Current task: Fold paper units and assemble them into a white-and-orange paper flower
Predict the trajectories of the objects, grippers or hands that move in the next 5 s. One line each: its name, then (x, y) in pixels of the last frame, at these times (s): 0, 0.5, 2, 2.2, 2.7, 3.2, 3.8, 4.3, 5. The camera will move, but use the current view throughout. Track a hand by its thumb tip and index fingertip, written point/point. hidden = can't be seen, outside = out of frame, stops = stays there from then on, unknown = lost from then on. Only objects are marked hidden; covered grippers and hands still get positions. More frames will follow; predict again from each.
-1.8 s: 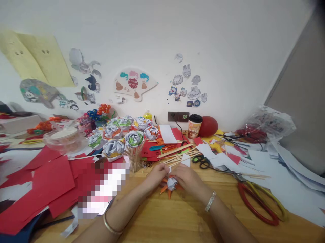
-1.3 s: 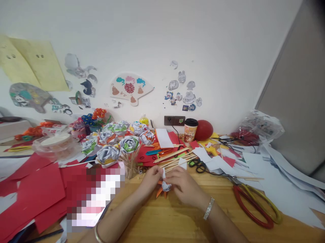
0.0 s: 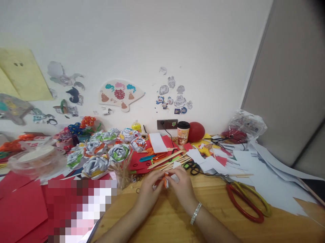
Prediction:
white-and-orange paper flower: (167, 181) (168, 180) (168, 199) (167, 199) (165, 199) (164, 194) (162, 189) (159, 185) (167, 186)
left hand: (164, 180)/(168, 174) (164, 181)/(168, 175) (167, 194)/(164, 189) (166, 194)/(164, 189) (164, 192)/(163, 188) (165, 183)/(163, 184) (162, 177)/(157, 179) (160, 172)/(154, 175) (167, 179)/(165, 174)
right hand: (168, 176)/(166, 173) (169, 175)/(168, 174) (166, 190)/(166, 188) (166, 192)/(166, 188) (167, 190)/(167, 190) (166, 184)/(162, 186) (167, 184)/(157, 182) (170, 184)/(157, 178) (167, 177)/(166, 175)

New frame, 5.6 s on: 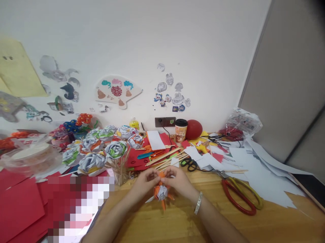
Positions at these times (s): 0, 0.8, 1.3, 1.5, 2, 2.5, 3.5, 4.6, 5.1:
white-and-orange paper flower: (161, 190) (164, 196) (162, 194) (160, 195) (160, 190) (158, 185) (159, 178) (162, 186) (156, 185)
left hand: (163, 178)/(161, 179) (165, 188)/(161, 185) (160, 187)/(159, 186) (160, 187)/(159, 185) (163, 179)/(159, 179) (159, 172)/(155, 176) (158, 170)/(158, 171) (163, 174)/(161, 178) (157, 170)/(154, 176)
right hand: (161, 180)/(164, 177) (162, 188)/(165, 183) (164, 185)/(161, 184) (163, 184)/(159, 185) (162, 181)/(159, 184) (159, 182)/(153, 182) (164, 172)/(163, 169) (162, 177)/(162, 176) (159, 183)/(154, 184)

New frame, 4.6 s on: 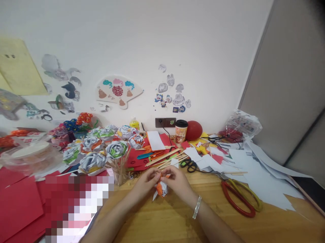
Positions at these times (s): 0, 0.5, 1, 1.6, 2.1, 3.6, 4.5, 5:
white-and-orange paper flower: (161, 187) (156, 185) (160, 185) (162, 183) (164, 181) (162, 197) (159, 192) (158, 192)
left hand: (163, 175)/(161, 178) (157, 170)/(154, 176) (160, 172)/(158, 178) (161, 176)/(161, 175) (160, 177)/(160, 179) (160, 188)/(160, 189) (163, 179)/(158, 182) (161, 178)/(156, 181)
right hand: (162, 178)/(162, 176) (159, 183)/(154, 185) (161, 178)/(160, 179) (163, 176)/(165, 175) (164, 176)/(165, 175) (163, 188)/(163, 186) (161, 183)/(157, 183) (159, 184)/(156, 186)

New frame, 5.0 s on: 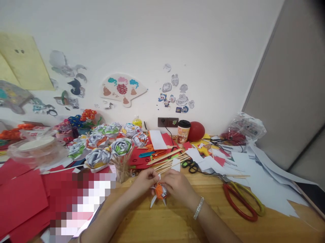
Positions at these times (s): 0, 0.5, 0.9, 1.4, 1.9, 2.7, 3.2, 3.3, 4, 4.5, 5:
white-and-orange paper flower: (160, 191) (158, 188) (157, 188) (157, 179) (159, 176) (166, 180) (166, 183) stops
left hand: (163, 177)/(158, 180) (162, 174)/(157, 177) (162, 173)/(157, 177) (159, 168)/(153, 173) (158, 167)/(152, 171) (164, 177)/(166, 172) (164, 177)/(165, 176) (164, 176)/(165, 175) (163, 177)/(163, 177) stops
right hand: (162, 183)/(158, 185) (163, 186)/(157, 187) (163, 187)/(155, 187) (160, 185)/(154, 180) (164, 178)/(162, 172) (166, 175)/(166, 174) (165, 176)/(165, 176) stops

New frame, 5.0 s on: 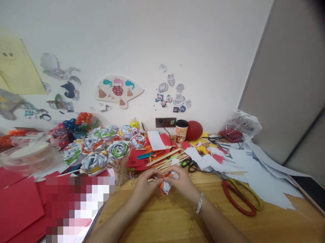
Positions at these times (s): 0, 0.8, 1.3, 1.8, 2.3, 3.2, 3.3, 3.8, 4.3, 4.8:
white-and-orange paper flower: (165, 186) (164, 196) (163, 195) (164, 196) (162, 192) (161, 190) (160, 189) (159, 187) (164, 180) (167, 177)
left hand: (163, 179)/(162, 179) (165, 184)/(162, 187) (161, 184)/(162, 186) (163, 186)/(161, 184) (164, 180)/(160, 183) (162, 176)/(158, 181) (162, 176)/(158, 180) (160, 173)/(157, 178) (161, 172)/(158, 178) (161, 175)/(160, 186)
right hand: (165, 178)/(165, 176) (161, 184)/(165, 184) (163, 184)/(164, 186) (163, 187)/(162, 185) (163, 183)/(161, 181) (162, 185)/(157, 185) (162, 187)/(156, 184) (156, 193)/(155, 185) (162, 180)/(160, 176) (163, 177)/(163, 172)

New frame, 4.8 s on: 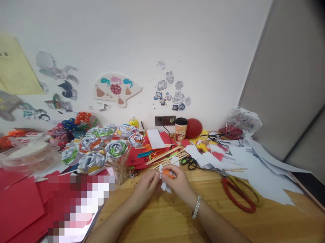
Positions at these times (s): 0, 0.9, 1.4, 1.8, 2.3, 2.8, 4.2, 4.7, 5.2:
white-and-orange paper flower: (166, 175) (167, 174) (164, 169) (164, 172) (164, 176) (165, 176) (164, 193) stops
left hand: (160, 173)/(159, 185) (163, 179)/(167, 178) (158, 172)/(161, 176) (164, 183)/(161, 163) (165, 181)/(163, 172) (161, 174)/(163, 170) (162, 183)/(161, 185) (162, 175)/(161, 181) (163, 183)/(160, 181)
right hand: (163, 175)/(162, 170) (164, 173)/(162, 166) (172, 163)/(168, 156) (166, 169)/(165, 164) (165, 169)/(168, 168) (165, 172)/(163, 169) (163, 184)/(164, 185) (163, 183)/(162, 185) (163, 186)/(161, 187)

